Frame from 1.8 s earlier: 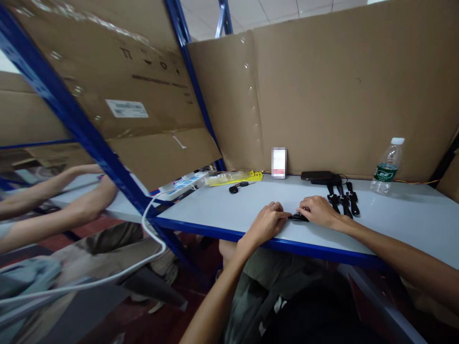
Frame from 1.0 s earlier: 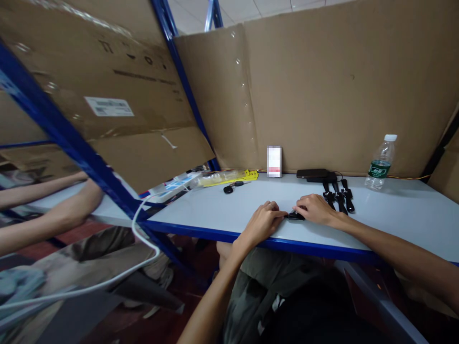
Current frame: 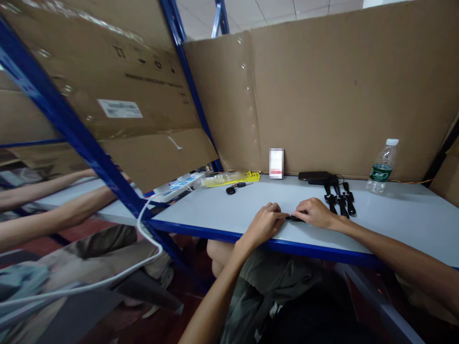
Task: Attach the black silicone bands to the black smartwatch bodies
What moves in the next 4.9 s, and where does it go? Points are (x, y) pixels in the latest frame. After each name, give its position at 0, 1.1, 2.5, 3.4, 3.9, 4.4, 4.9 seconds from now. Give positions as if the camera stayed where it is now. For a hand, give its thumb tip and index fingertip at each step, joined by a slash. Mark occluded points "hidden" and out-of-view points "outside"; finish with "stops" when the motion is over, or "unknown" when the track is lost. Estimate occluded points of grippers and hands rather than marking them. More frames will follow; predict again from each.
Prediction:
right hand: (293, 213)/(300, 221) (298, 204)/(304, 213) (308, 214)/(301, 218) (296, 212)/(297, 217) (295, 212)/(300, 219) (299, 207)/(294, 210) (297, 219)/(293, 215)

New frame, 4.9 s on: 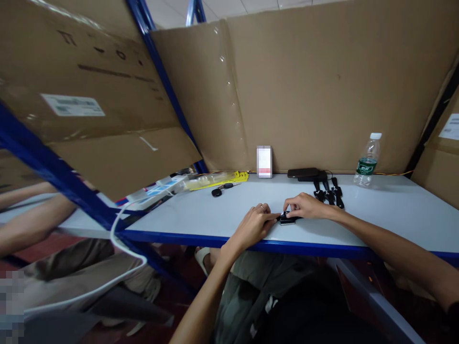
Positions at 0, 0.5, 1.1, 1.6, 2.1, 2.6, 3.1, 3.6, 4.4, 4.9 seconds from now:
right hand: (287, 217)/(284, 213) (286, 217)/(284, 212) (284, 213)/(288, 212) (285, 212)/(287, 210) (288, 213)/(283, 214) (293, 209)/(286, 213) (292, 210)/(285, 215) (292, 211)/(284, 217) (293, 209)/(289, 217) (295, 207)/(285, 212)

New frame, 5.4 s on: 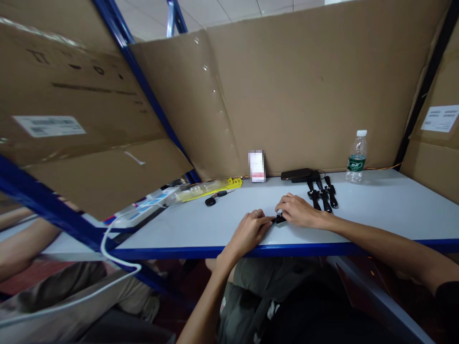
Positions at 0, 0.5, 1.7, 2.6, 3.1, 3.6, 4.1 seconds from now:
black smartwatch with silicone band: (280, 219) (277, 216) (248, 205) stops
black smartwatch with silicone band: (313, 194) (313, 194) (296, 205) (296, 205) (304, 205) (302, 206) (296, 205)
gray square watch cover: hidden hidden (269, 214) (272, 234) (276, 212) (279, 196) (279, 196)
left hand: (270, 222)/(274, 221) (271, 223)/(266, 223) (261, 215)/(264, 209) (276, 249)/(275, 239) unknown
right hand: (284, 210)/(278, 213) (308, 177)/(304, 180) (302, 201)/(297, 204) (299, 204)/(297, 203) (298, 204)/(298, 204) (300, 205)/(299, 206) (302, 203)/(296, 203)

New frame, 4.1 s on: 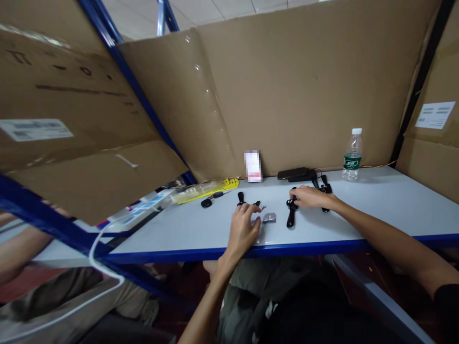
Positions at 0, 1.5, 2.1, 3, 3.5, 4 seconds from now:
black smartwatch with silicone band: (292, 204) (281, 217) stops
left hand: (257, 219)/(263, 214) (270, 223)/(277, 217) stops
right hand: (298, 202)/(293, 202) (287, 205)/(276, 206) (286, 209)/(270, 208) (286, 207)/(269, 206) (286, 207)/(269, 208) (288, 200)/(275, 197)

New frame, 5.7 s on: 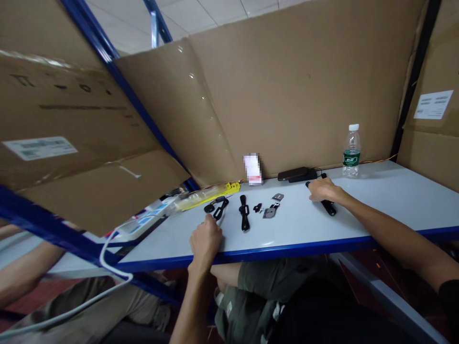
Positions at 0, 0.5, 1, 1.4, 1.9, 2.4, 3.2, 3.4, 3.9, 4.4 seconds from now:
black smartwatch with silicone band: (324, 199) (301, 207) (311, 206) (283, 223) stops
left hand: (215, 221)/(216, 220) (245, 213)/(248, 209) (272, 224)/(271, 207) (276, 227)/(280, 220) (272, 226)/(280, 221) (273, 226)/(280, 220) (275, 227)/(279, 225) (275, 227)/(280, 224) stops
right hand: (314, 196)/(313, 192) (297, 207)/(303, 209) (313, 207)/(310, 210) (291, 220)/(285, 226) (289, 220)/(283, 227) (293, 216)/(288, 230) (291, 213)/(286, 220) (290, 214)/(285, 224) stops

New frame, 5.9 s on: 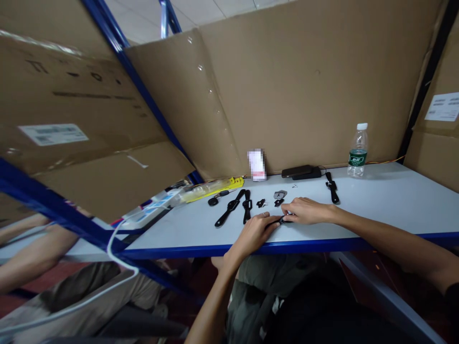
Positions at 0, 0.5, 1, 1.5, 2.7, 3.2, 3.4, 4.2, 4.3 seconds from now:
black smartwatch with silicone band: (286, 219) (286, 219) (286, 219) (289, 218) (232, 206) (239, 202) (232, 205) (241, 201) (241, 201)
black smartwatch with silicone band: (332, 185) (332, 185) (332, 185) (332, 185) (331, 187) (329, 187) (331, 189) (311, 206) (303, 210)
left hand: (278, 223)/(284, 217) (278, 223)/(282, 219) (278, 223)/(282, 219) (278, 222)/(282, 218) (227, 213)/(226, 213) (232, 210)/(233, 209) (222, 213)/(221, 213) (249, 207)/(250, 201) (262, 212)/(264, 203)
right hand: (285, 219)/(287, 217) (286, 223)/(285, 219) (283, 217)/(285, 214) (304, 174)/(304, 173) (334, 188)/(335, 191) (334, 189)/(334, 191) (333, 189)/(334, 192) (314, 206)/(315, 210) (307, 211)/(309, 214)

